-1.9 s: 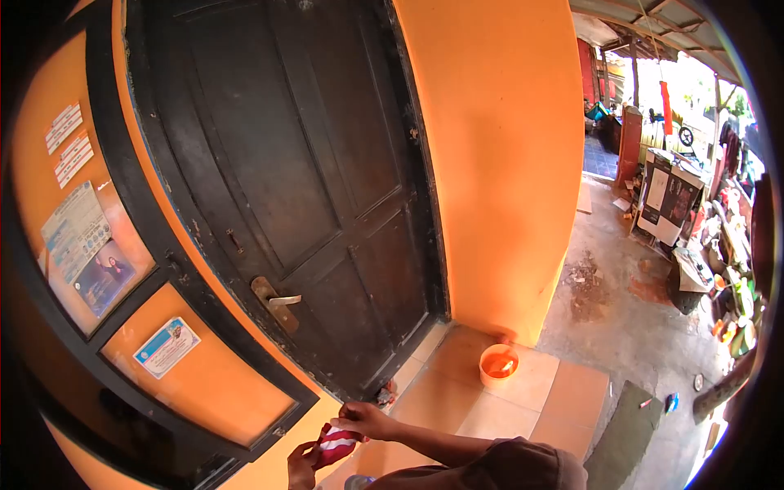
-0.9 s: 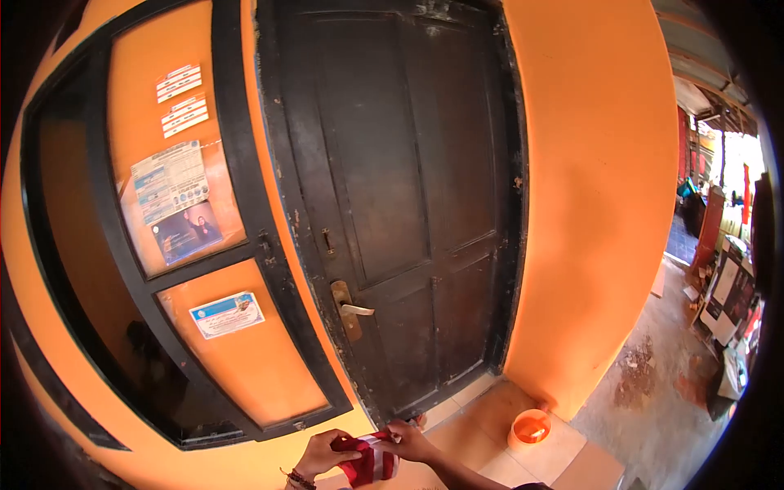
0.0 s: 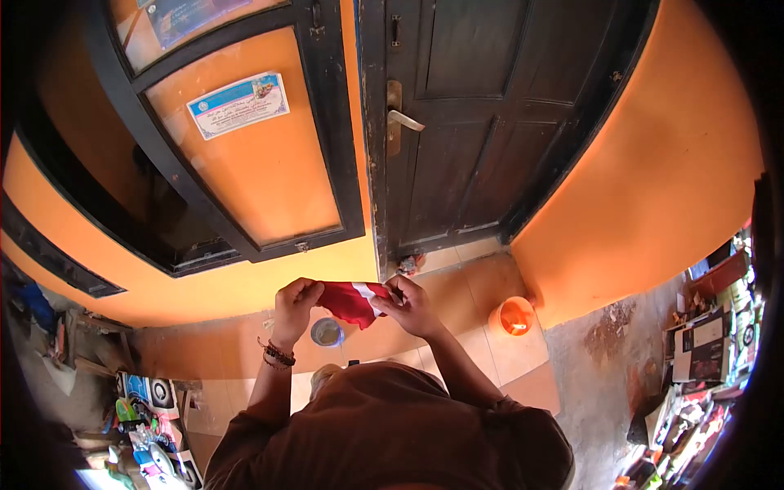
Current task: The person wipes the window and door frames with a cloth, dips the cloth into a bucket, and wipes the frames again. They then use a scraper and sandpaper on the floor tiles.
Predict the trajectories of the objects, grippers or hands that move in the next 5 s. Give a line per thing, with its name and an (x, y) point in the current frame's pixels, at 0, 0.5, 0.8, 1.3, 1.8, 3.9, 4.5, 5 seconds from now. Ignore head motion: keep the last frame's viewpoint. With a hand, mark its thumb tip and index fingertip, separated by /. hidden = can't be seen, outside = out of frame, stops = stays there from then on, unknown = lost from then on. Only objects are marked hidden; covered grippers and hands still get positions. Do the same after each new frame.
red cloth with white stripe: (352, 301) (324, 303) (318, 310) (368, 286) (396, 282) (454, 288) (447, 283) (420, 282)
left hand: (320, 284)/(320, 286) (286, 297)/(289, 295) (289, 313)/(291, 310) (329, 285)/(328, 286) (347, 282)/(348, 282) (288, 42)/(284, 37) (293, 107)/(289, 104) (326, 17)/(307, 19)
right hand: (375, 298)/(386, 295) (328, 295)/(334, 294) (329, 298)/(333, 295) (382, 266)/(385, 271) (414, 264)/(417, 267) (454, 260)/(456, 268) (444, 251)/(445, 261) (417, 237)/(418, 252)

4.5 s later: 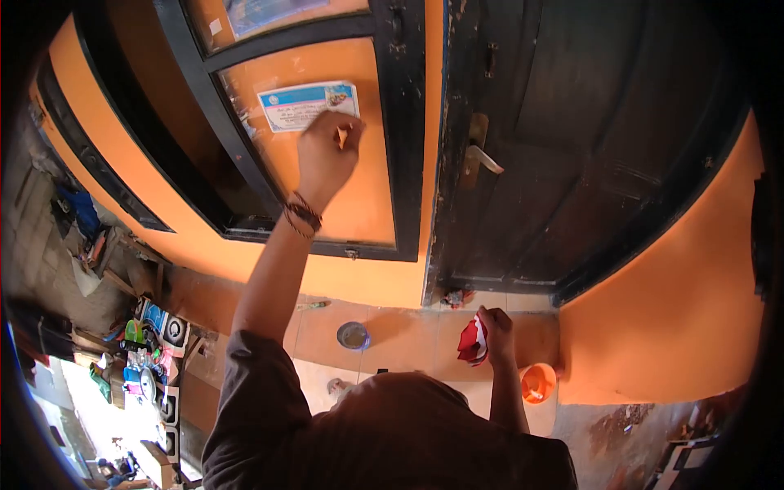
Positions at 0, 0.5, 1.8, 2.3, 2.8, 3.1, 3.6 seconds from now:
red cloth with white stripe: (473, 341) (446, 332) (446, 335) (441, 334) (427, 342) (374, 323) (299, 341)
left hand: (360, 124)/(355, 121) (405, 36)/(384, 34) (407, 34)/(393, 38) (406, 33)/(391, 40) (383, 143)/(371, 129) (364, 325)/(369, 309) (299, 339)/(297, 334)
right hand: (482, 308)/(480, 318) (458, 287)/(454, 302) (453, 305)/(446, 318) (446, 302)/(442, 316) (436, 300)/(434, 313) (381, 295)/(379, 296) (291, 319)/(291, 317)

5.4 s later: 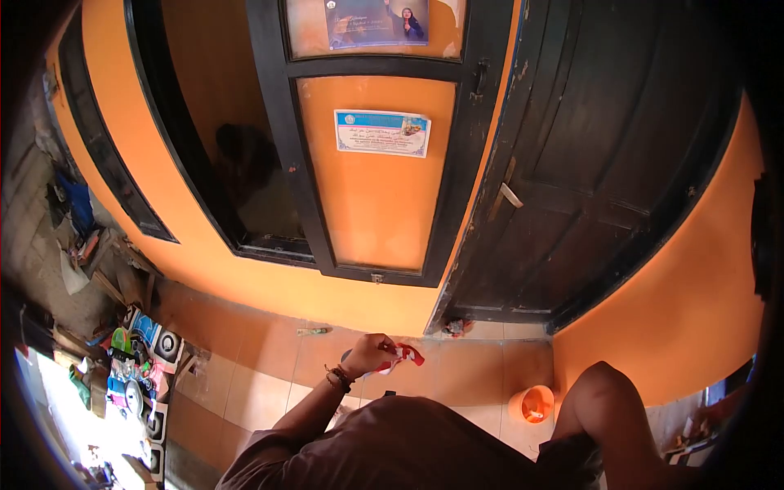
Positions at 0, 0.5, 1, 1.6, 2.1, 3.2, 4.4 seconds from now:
red cloth with white stripe: hidden hidden (362, 363) (397, 421) (378, 399) (373, 462) (344, 383)

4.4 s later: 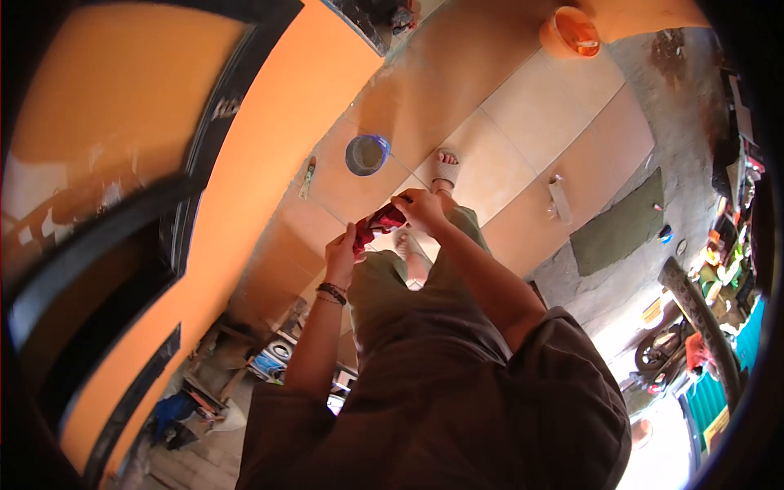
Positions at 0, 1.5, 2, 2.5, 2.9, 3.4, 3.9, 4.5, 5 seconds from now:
left hand: (351, 221)/(361, 229) (363, 145)/(369, 154) (364, 147)/(371, 150) (360, 148)/(367, 152) (361, 146)/(371, 146) (361, 148)/(369, 152) (357, 145)/(370, 148) (362, 156)/(368, 159) (363, 148)/(370, 151)
right hand: (393, 196)/(397, 198) (365, 144)/(365, 149) (364, 141)/(369, 149) (365, 149)/(368, 151) (364, 147)/(368, 150) stops

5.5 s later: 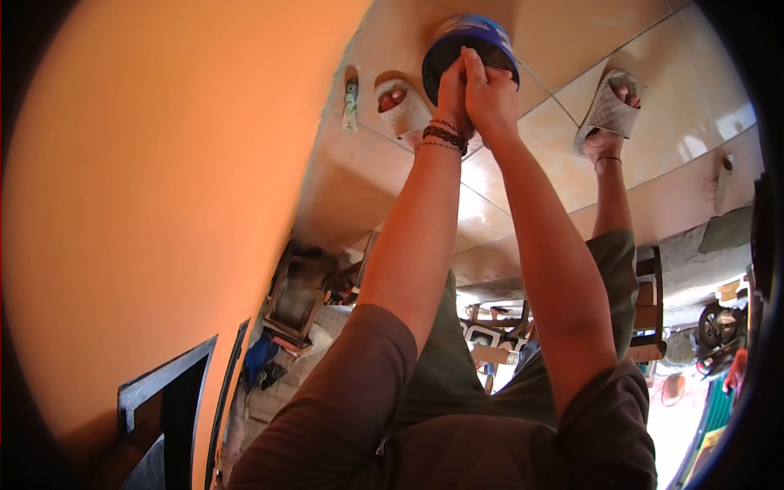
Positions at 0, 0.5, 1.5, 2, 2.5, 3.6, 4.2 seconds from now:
red cloth with white stripe: hidden (464, 98) (503, 145) (478, 125) (486, 61) (694, 200) hidden
small blue plastic bucket: (470, 56) (470, 56) (470, 56) (470, 56) (469, 66) (675, 188) (664, 227)
left hand: (471, 51)/(496, 62) (444, 58)/(466, 68) (481, 121)/(483, 121) (437, 111)/(436, 105) (419, 88)/(405, 75) (605, 224)/(600, 195) (577, 340)/(576, 330)
right hand: (468, 52)/(472, 70) (473, 68)/(461, 64) (470, 163)/(469, 185) (508, 149)/(508, 141) (512, 118)/(516, 100) (677, 234)/(672, 228) (651, 243)/(650, 237)

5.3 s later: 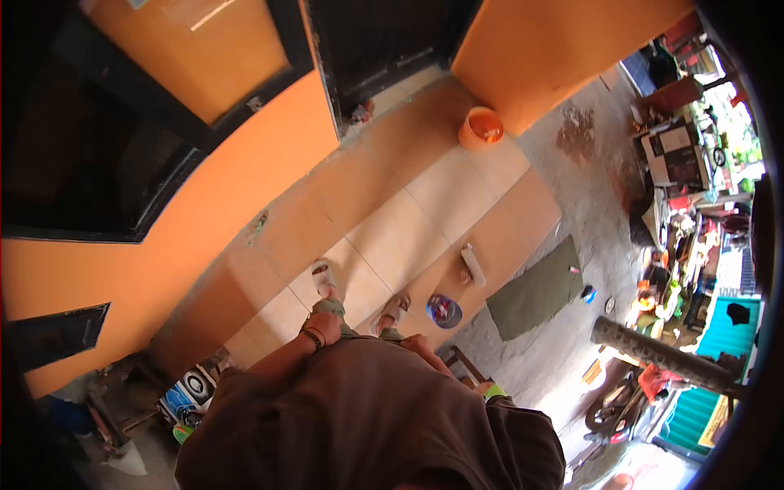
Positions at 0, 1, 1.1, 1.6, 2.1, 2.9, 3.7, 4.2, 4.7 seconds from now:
left hand: (338, 319)/(331, 323) (320, 341)/(319, 345) (326, 329)/(326, 334) (321, 311)/(323, 315) (337, 335)/(339, 337) (348, 338)/(350, 337) (354, 258)/(348, 269) (384, 261)/(389, 279) (317, 246)/(301, 245)
right hand: (401, 337)/(403, 337) (482, 287)/(481, 288) (484, 288)/(482, 289) (427, 187)/(426, 185) (436, 220)/(434, 221) (495, 225)/(494, 226) (419, 242)/(430, 250) (449, 243)/(455, 240) (422, 196)/(438, 174)

